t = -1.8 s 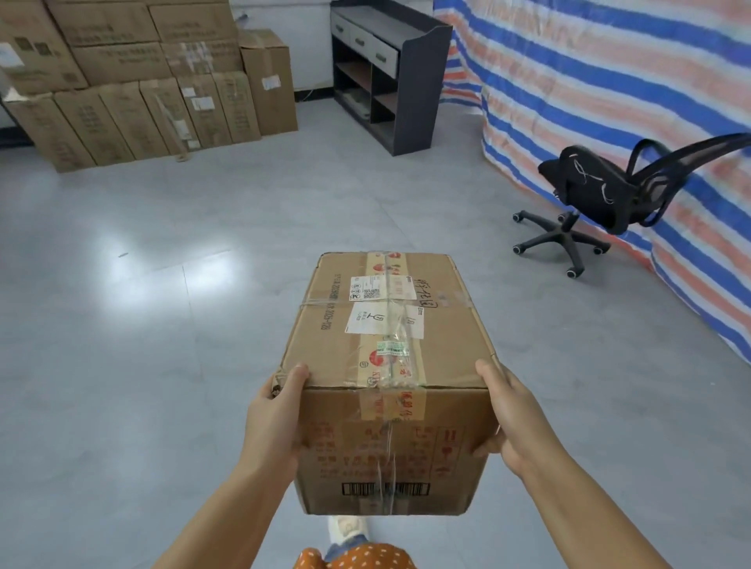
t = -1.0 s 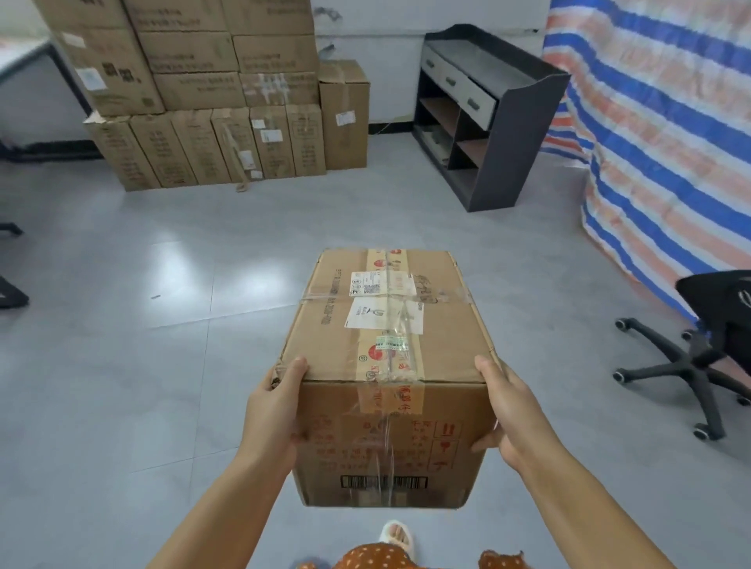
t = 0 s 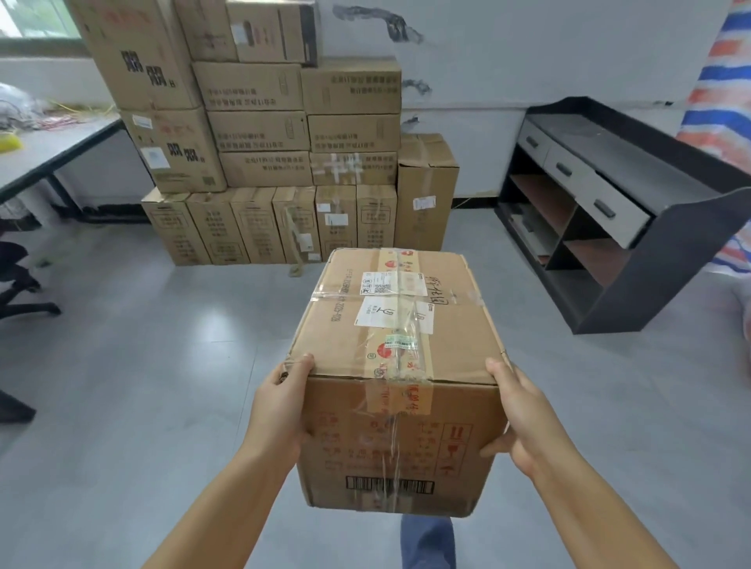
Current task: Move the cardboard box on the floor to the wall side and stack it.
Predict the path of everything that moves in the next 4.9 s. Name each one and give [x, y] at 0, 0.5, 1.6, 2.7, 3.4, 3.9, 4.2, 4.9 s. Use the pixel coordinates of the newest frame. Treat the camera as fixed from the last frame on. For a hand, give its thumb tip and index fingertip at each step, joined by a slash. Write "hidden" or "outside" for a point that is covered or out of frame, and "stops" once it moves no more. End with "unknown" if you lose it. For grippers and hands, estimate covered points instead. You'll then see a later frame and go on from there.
taped cardboard box with red print: [397, 375] [399, 184] outside [348, 21] [342, 19] [342, 19] [342, 19] hidden
left hand: [308, 352]/[318, 355] [341, 183]/[347, 183] outside [323, 18]/[318, 16] [324, 23]/[322, 20] [322, 75]/[326, 77] [336, 110]/[340, 110] [362, 160]/[365, 161]
right hand: [493, 358]/[481, 354] [454, 178]/[446, 181] outside [369, 34]/[374, 26] [370, 25]/[375, 16] [387, 94]/[395, 93] [377, 143]/[382, 140] [312, 200]/[321, 200]

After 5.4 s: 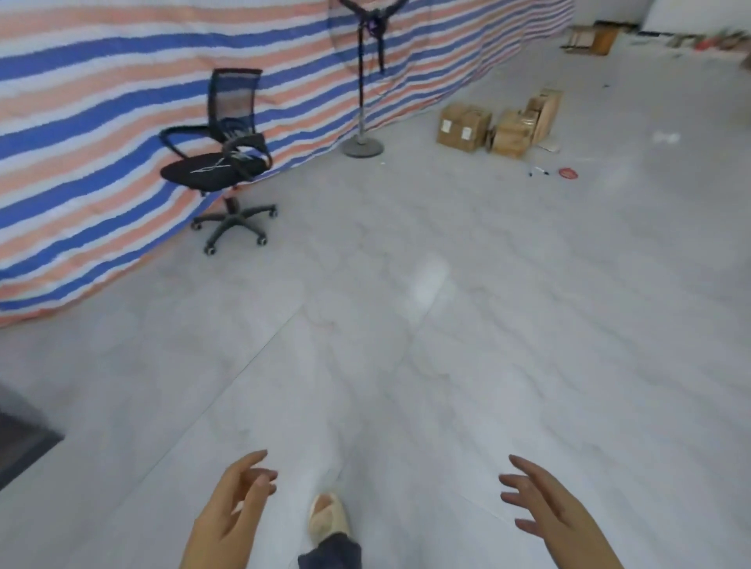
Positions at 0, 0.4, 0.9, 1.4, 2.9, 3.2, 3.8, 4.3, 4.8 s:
left hand: [257, 484]/[272, 463] [282, 287]/[293, 277] [343, 211]/[350, 205] [385, 153]/[390, 148] [424, 80]/[428, 79] [429, 56]/[431, 55] [439, 52]/[442, 49] [450, 52]/[452, 51] [456, 61]/[457, 63]
right hand: [517, 482]/[504, 463] [467, 313]/[461, 302] [474, 246]/[468, 242] [493, 154]/[490, 149] [487, 83]/[486, 83] [478, 67]/[477, 67] [488, 59]/[487, 62] [490, 56]/[489, 56] [487, 67]/[486, 69]

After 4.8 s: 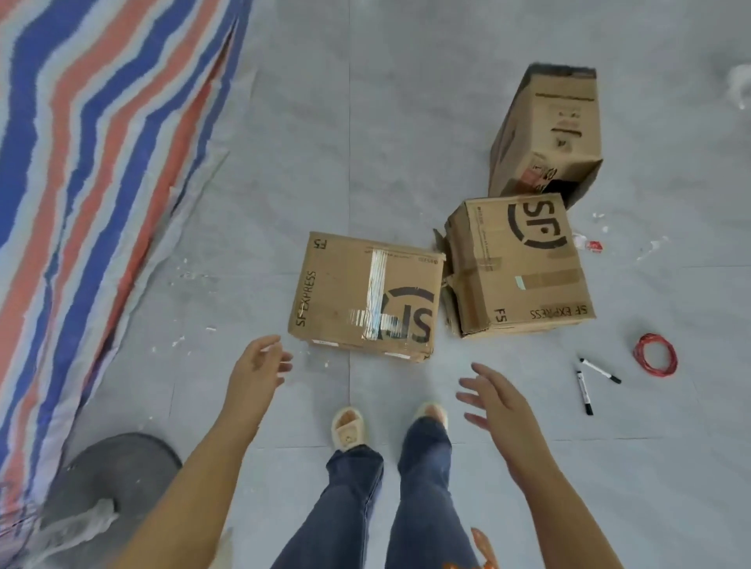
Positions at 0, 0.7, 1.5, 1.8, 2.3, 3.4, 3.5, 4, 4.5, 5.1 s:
SF Express box with two white labels: [367, 296] [369, 292] [376, 292] [393, 293] [418, 483] outside outside hidden hidden hidden
left hand: [277, 345]/[285, 339] [294, 309]/[298, 313] [259, 316]/[267, 302] [251, 359]/[254, 339] outside unknown
right hand: [478, 379]/[469, 365] [430, 332]/[423, 330] [494, 285]/[478, 284] [549, 267]/[527, 268] [547, 370]/[520, 376] unknown

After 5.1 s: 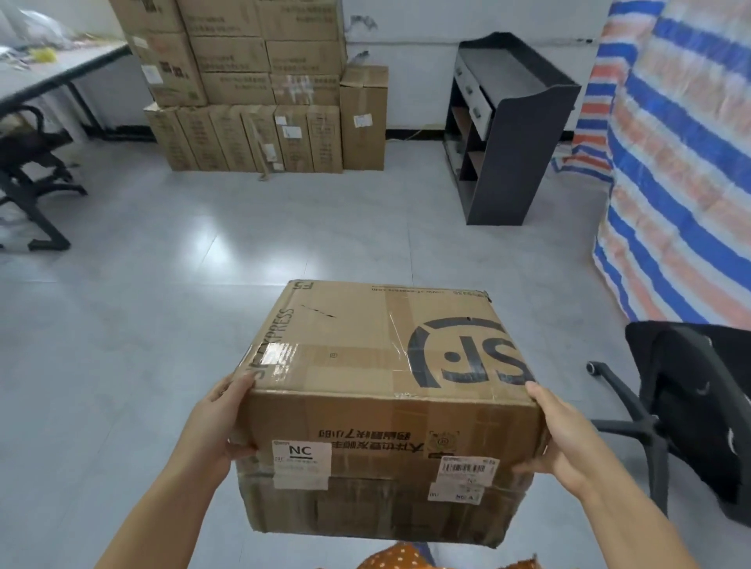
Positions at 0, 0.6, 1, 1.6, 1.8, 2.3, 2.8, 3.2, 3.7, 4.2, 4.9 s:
SF Express box with two white labels: [387, 402] [391, 247] [385, 156] [396, 102] [382, 96] [360, 59] [370, 43] [378, 27] [375, 16] [375, 15] [371, 24]
left hand: [252, 368]/[258, 365] [298, 230]/[305, 231] [319, 138]/[324, 137] [343, 95]/[347, 95] [333, 89]/[337, 90] [318, 51]/[321, 53] [332, 36]/[334, 37] [344, 22]/[345, 24] [345, 12]/[346, 10] [347, 11]/[347, 10] [346, 28]/[340, 35]
right hand: [526, 381]/[506, 389] [475, 231]/[464, 238] [458, 158]/[449, 163] [447, 92]/[440, 94] [430, 84]/[424, 89] [403, 56]/[397, 58] [406, 35]/[402, 36] [413, 21]/[408, 19] [407, 15]/[406, 17] [403, 15]/[401, 15] [399, 26]/[398, 26]

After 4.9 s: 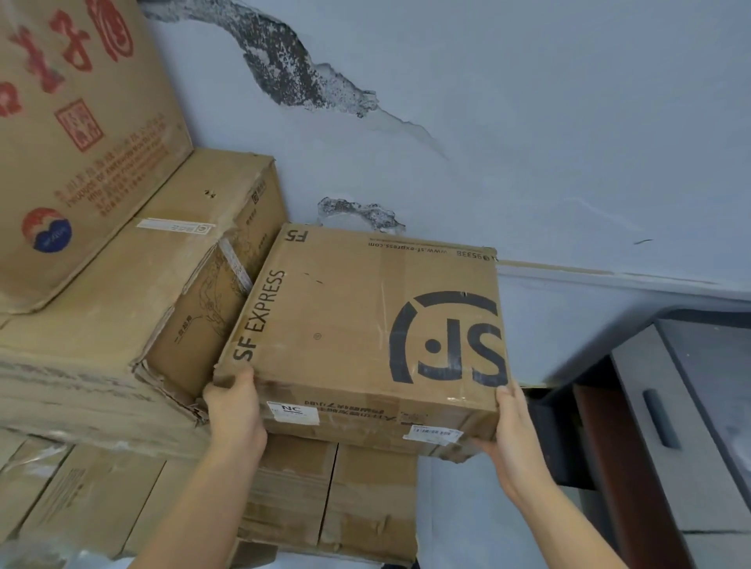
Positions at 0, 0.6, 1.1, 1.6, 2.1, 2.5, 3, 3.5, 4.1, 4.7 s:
SF Express box with two white labels: [370, 338] [344, 381] [344, 381] hidden hidden hidden hidden hidden hidden hidden
left hand: [249, 363]/[231, 371] [199, 401]/[206, 367] outside unknown
right hand: [500, 386]/[490, 364] [502, 508]/[539, 468] outside unknown

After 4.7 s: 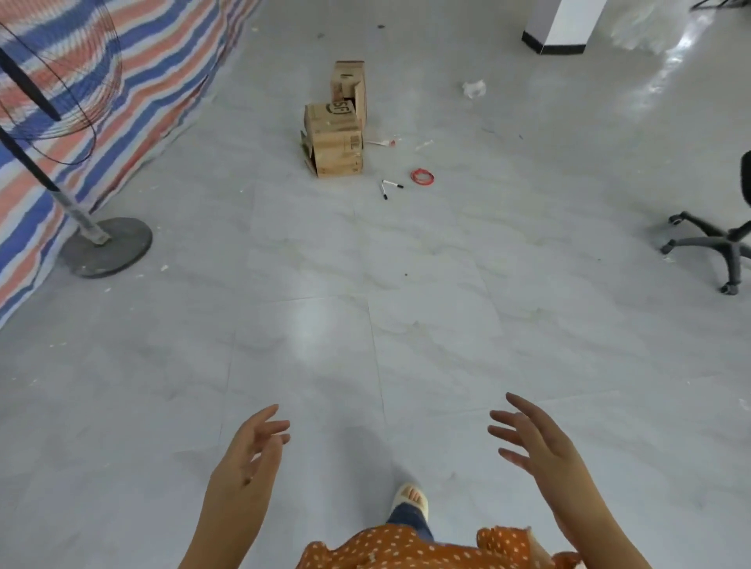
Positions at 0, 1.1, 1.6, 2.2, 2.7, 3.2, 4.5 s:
SF Express box with torn, loose flaps: [333, 138] [333, 138] [333, 138] [333, 138] [333, 138] [333, 138] [304, 72]
left hand: [276, 438]/[284, 409] [277, 138]/[281, 124] [303, 76]/[306, 64] [300, 34]/[303, 25] [305, 42]/[307, 34] [314, 104]/[312, 107] [286, 34]/[291, 38]
right hand: [515, 412]/[502, 394] [400, 143]/[396, 143] [404, 71]/[400, 69] [387, 43]/[385, 44] [379, 39]/[376, 40] [365, 101]/[364, 104] [335, 37]/[329, 36]

